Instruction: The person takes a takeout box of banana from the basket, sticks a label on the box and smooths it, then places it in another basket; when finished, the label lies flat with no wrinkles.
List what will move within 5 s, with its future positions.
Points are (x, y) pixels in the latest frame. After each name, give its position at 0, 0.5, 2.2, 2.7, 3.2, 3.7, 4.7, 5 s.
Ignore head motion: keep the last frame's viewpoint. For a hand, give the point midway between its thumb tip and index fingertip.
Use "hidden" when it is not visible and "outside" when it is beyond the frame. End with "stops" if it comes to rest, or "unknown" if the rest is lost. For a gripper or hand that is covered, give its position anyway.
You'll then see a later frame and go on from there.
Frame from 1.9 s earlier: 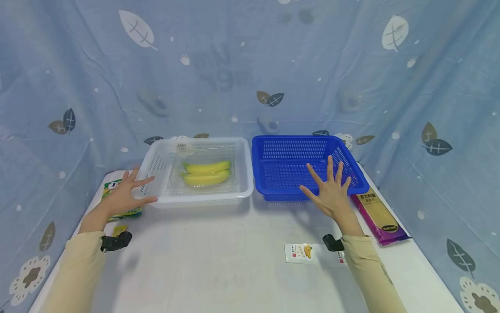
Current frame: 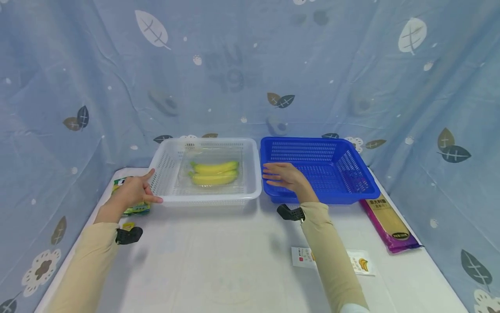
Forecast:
left hand: (158, 188) (159, 192) (157, 201) stops
right hand: (267, 167) (252, 165) (227, 173) (227, 175) (229, 174) (232, 175) (237, 171) (238, 173)

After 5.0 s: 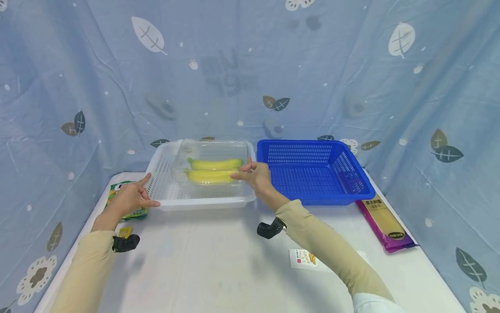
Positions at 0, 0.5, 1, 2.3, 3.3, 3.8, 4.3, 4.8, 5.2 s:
clear plastic takeout box of bananas: (212, 170) (210, 174) (211, 179) (209, 227) (212, 244) (212, 245) (204, 241) (201, 239) (200, 238)
left hand: (153, 207) (153, 207) (153, 207) (155, 204) (154, 190) (154, 189) (154, 189) (155, 190) (156, 194)
right hand: (236, 175) (234, 179) (237, 185) (249, 243) (241, 264) (248, 265) (238, 261) (234, 260) (233, 259)

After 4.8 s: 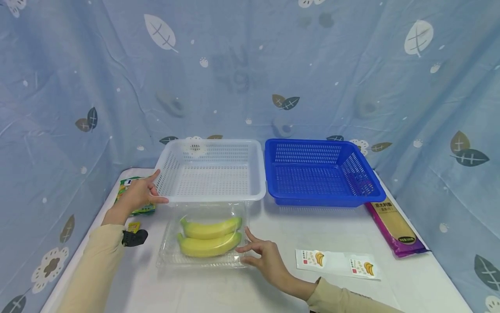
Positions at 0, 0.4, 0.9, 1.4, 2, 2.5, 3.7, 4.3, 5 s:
left hand: (163, 187) (164, 191) (162, 196) (167, 202) (229, 221) (296, 249) (304, 261) stops
right hand: (240, 258) (239, 258) (264, 243) (305, 238) (335, 248) (335, 254) (325, 257) (325, 261) (329, 262)

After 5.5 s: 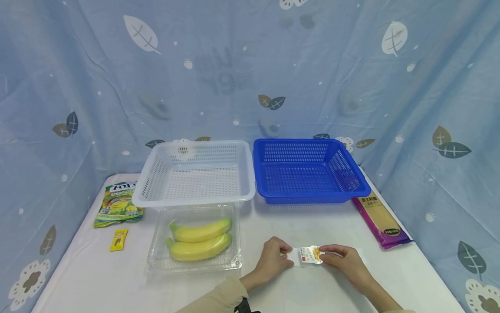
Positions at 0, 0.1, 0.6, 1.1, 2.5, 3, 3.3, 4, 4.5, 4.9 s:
white banana sticker label: (311, 255) (312, 255) (317, 247) (313, 246) (296, 235) (283, 228) (275, 225) (240, 223) (222, 227) (211, 228)
left hand: (294, 260) (293, 258) (286, 260) (233, 255) (168, 256) stops
right hand: (323, 254) (324, 254) (326, 248) (322, 249) (306, 238) (294, 230) (286, 227) (253, 224) (234, 227) (222, 228)

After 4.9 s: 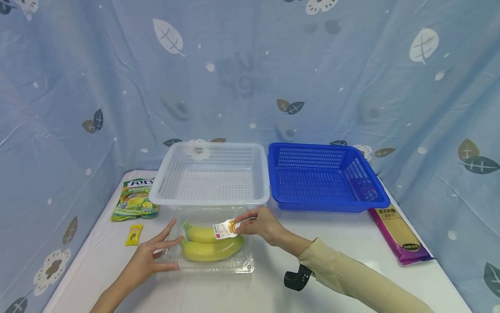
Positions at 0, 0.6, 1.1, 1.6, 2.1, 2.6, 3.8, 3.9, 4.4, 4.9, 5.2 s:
white banana sticker label: (225, 230) (221, 229) (217, 230) (215, 231) stops
right hand: (236, 230) (227, 223) (219, 222) (215, 224) (216, 227) (212, 225) (213, 235) (213, 236) (212, 236) (215, 233) (219, 244)

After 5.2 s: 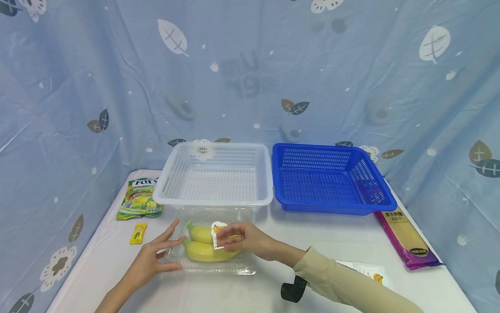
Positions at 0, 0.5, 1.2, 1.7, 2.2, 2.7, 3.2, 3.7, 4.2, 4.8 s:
clear plastic takeout box of bananas: (213, 242) (213, 242) (216, 241) (219, 249) (233, 251) (243, 230) (250, 212) (269, 193) (290, 179) (316, 168)
white banana sticker label: (220, 236) (221, 235) (222, 235) (226, 242) (240, 240) (250, 220) (258, 202) (279, 182) (301, 167) (327, 157)
left hand: (184, 254) (185, 254) (183, 259) (183, 268) (190, 269) (199, 251) (210, 231) (237, 207) (264, 189) (295, 175)
right hand: (221, 245) (260, 222) (353, 196) (382, 211) stops

